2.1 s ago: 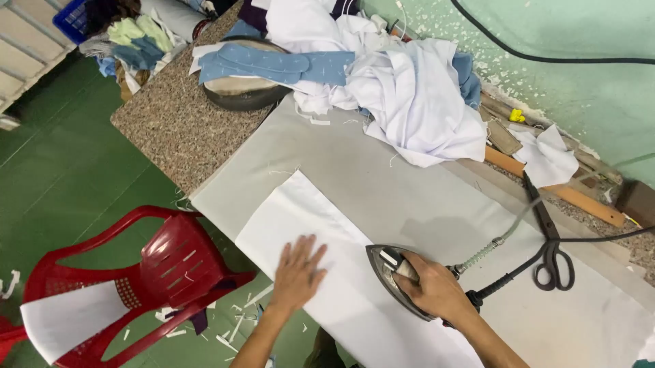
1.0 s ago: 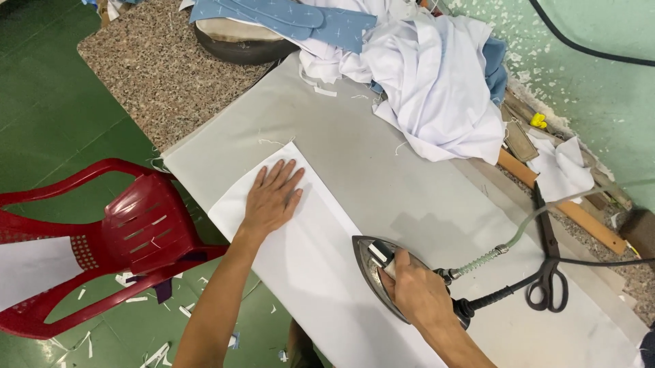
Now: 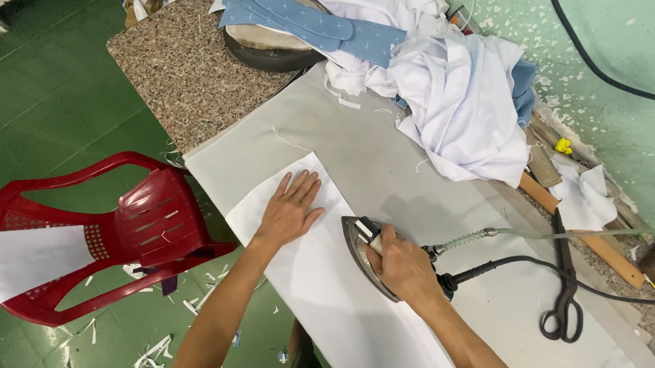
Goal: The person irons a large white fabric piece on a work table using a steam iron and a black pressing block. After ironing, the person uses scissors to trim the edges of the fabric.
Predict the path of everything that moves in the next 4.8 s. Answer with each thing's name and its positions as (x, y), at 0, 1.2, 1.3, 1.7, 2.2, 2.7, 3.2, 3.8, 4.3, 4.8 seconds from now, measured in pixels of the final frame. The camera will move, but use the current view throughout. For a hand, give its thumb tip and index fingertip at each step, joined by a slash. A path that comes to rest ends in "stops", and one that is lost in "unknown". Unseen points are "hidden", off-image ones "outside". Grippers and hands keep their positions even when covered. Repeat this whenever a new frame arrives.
steam iron: (381, 258) (362, 230) (356, 222) (357, 223) (395, 283) (404, 298) (363, 238) (326, 175) (328, 180) (329, 180)
left hand: (323, 208)/(318, 179) (313, 187)/(314, 164) (313, 186)/(314, 163) (310, 180)/(312, 158) (313, 185)/(314, 163) (314, 185)/(313, 161) (313, 185)/(315, 162) (277, 183)/(268, 159) unknown
right hand: (365, 247)/(385, 240) (352, 222)/(368, 219) (348, 213)/(363, 211) (345, 211)/(360, 209) (385, 276)/(399, 268) (390, 289)/(414, 286) (347, 222)/(370, 226) (310, 157)/(333, 161) (314, 159)/(332, 158) (314, 157)/(330, 155)

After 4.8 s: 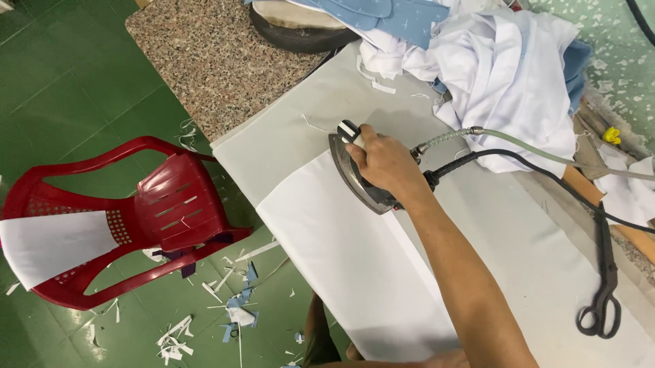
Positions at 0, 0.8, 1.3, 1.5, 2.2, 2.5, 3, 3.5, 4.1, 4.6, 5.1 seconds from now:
steam iron: (365, 170) (365, 168) (361, 173) (352, 161) (338, 142) (351, 160) (355, 170) (349, 160) (345, 155) (343, 153) (335, 140)
black pressing block: hidden (426, 277) (426, 277) (426, 277) (426, 277) (426, 277) (426, 277) (426, 277) (426, 277) (425, 266) (385, 227)
left hand: (472, 345)/(467, 353) (319, 206)/(293, 184) (319, 204)/(293, 182) (314, 203)/(290, 180) (312, 203)/(288, 180) (313, 203)/(290, 180) (314, 202)/(290, 180) (314, 203)/(290, 180) (376, 246)/(362, 215) (449, 305)/(444, 291) (399, 258)/(416, 232)
right hand: (351, 145)/(365, 142) (349, 151)/(366, 143) (341, 160)/(365, 156) (330, 149)/(357, 144) (317, 123)/(343, 121) (329, 140)/(354, 140) (336, 156)/(359, 152) (329, 143)/(354, 141) (326, 135)/(350, 134) (324, 132)/(348, 131) (313, 119)/(338, 118)

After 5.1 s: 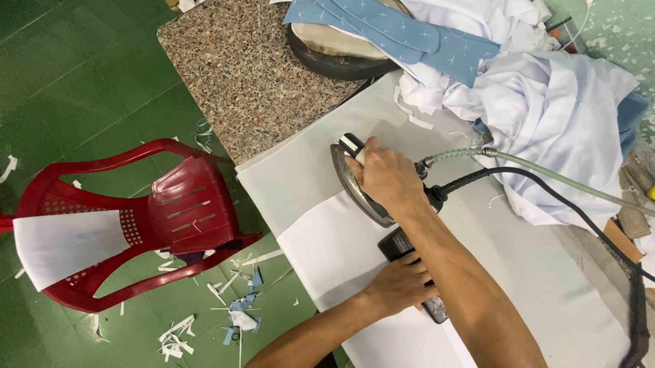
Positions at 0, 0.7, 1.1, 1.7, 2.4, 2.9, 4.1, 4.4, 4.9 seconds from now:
steam iron: (368, 182) (358, 167) (364, 152) (477, 282) (457, 330) outside outside outside outside
black pressing block: (411, 274) (408, 268) (401, 254) (358, 183) (349, 167) stops
left hand: (423, 306)/(444, 283) (416, 303)/(436, 279) (401, 279)/(416, 268) (361, 208)/(392, 185) (394, 274)/(389, 261) outside outside outside outside
right hand: (347, 159)/(373, 158) (336, 144)/(362, 143) (340, 132)/(365, 127) (460, 269)/(483, 264) (438, 315)/(455, 316) (463, 361)/(479, 363) outside outside outside

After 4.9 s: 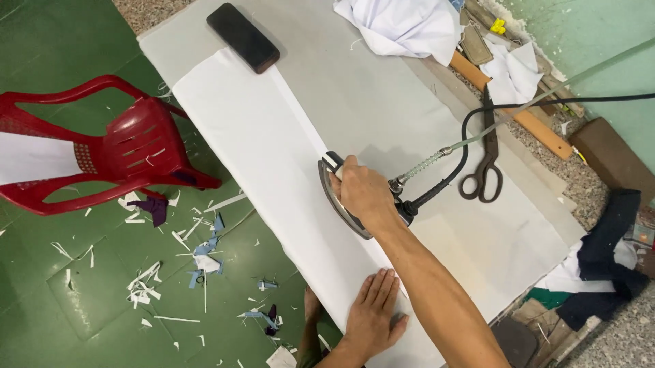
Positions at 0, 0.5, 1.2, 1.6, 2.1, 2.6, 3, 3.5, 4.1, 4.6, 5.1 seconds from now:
steam iron: (352, 198) (382, 242) (379, 241) (367, 224) (372, 230) (387, 255) (403, 282) (409, 299) (408, 297) (408, 297) (396, 269)
left hand: (407, 313)/(397, 278) (435, 356)/(425, 321) (412, 329)/(404, 304) (425, 324)/(404, 285) (426, 325)/(408, 288) (435, 347)/(422, 312) outside/(430, 347) (390, 312)/(361, 281) (389, 311)/(360, 281) (387, 311)/(360, 281) (423, 357)/(410, 345)
right hand: (333, 173)/(351, 180) (361, 218)/(380, 222) (359, 219)/(382, 225) (348, 204)/(371, 209) (347, 213)/(372, 212) (367, 233)/(390, 237) (384, 257)/(407, 260) (389, 277)/(409, 275) (395, 279)/(402, 252) (391, 279)/(404, 261) (379, 251)/(405, 255)

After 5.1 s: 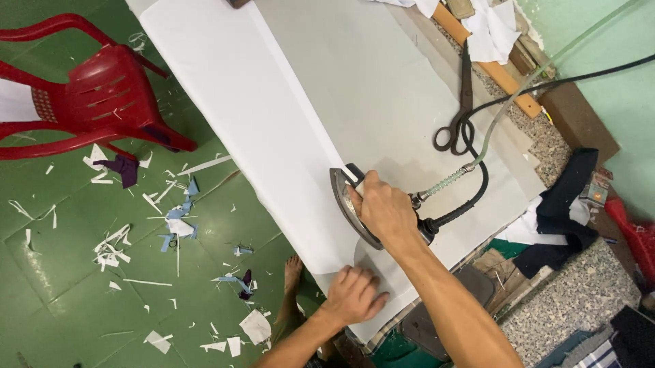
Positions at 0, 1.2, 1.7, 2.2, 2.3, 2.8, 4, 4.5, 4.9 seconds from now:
steam iron: (364, 206) (341, 173) (361, 214) (360, 217) (357, 215) (348, 182) (369, 200) (373, 223) (379, 229)
black pressing block: (238, 3) (238, 3) (238, 3) (238, 3) (238, 3) (238, 3) outside (339, 162) (336, 163)
left hand: (384, 290)/(373, 281) (393, 275)/(378, 236) (394, 305)/(385, 292) (354, 290)/(349, 258) (352, 290)/(348, 259) (321, 318)/(344, 293) (237, 14)/outside (314, 167)/(342, 166) (316, 171)/(343, 168)
right hand: (348, 188)/(374, 193) (323, 152)/(348, 157) (343, 190)/(367, 196) (343, 194)/(368, 200) (341, 193)/(366, 199) (342, 148)/(357, 167) (380, 174)/(386, 203) (395, 207)/(388, 230) (401, 212)/(394, 235)

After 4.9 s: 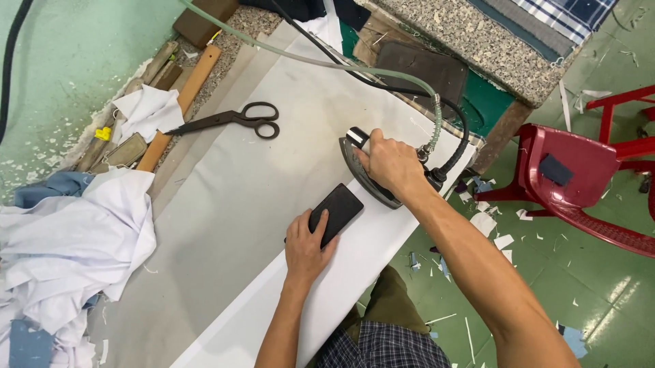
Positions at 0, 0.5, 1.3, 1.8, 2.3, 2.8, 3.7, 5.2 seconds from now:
steam iron: (378, 169) (382, 164) (421, 80) (417, 67) (417, 72) stops
black pressing block: (325, 220) (327, 218) (371, 163) (370, 168) (233, 304) outside outside outside
large white fabric piece: (312, 281) (312, 281) (312, 281) (312, 281) (312, 281) (312, 281) (319, 290) (273, 246)
left hand: (336, 234)/(326, 211) (337, 233)/(328, 210) (384, 179)/(374, 156) (391, 173)/(377, 148) (252, 311)/(240, 287) outside outside outside
right hand: (357, 153)/(378, 152) (362, 148)/(383, 146) (397, 62)/(425, 53) (434, 80)/(433, 34) (374, 173)/(379, 146) (354, 205)/(352, 189) (367, 194)/(370, 187) (386, 221)/(378, 201)

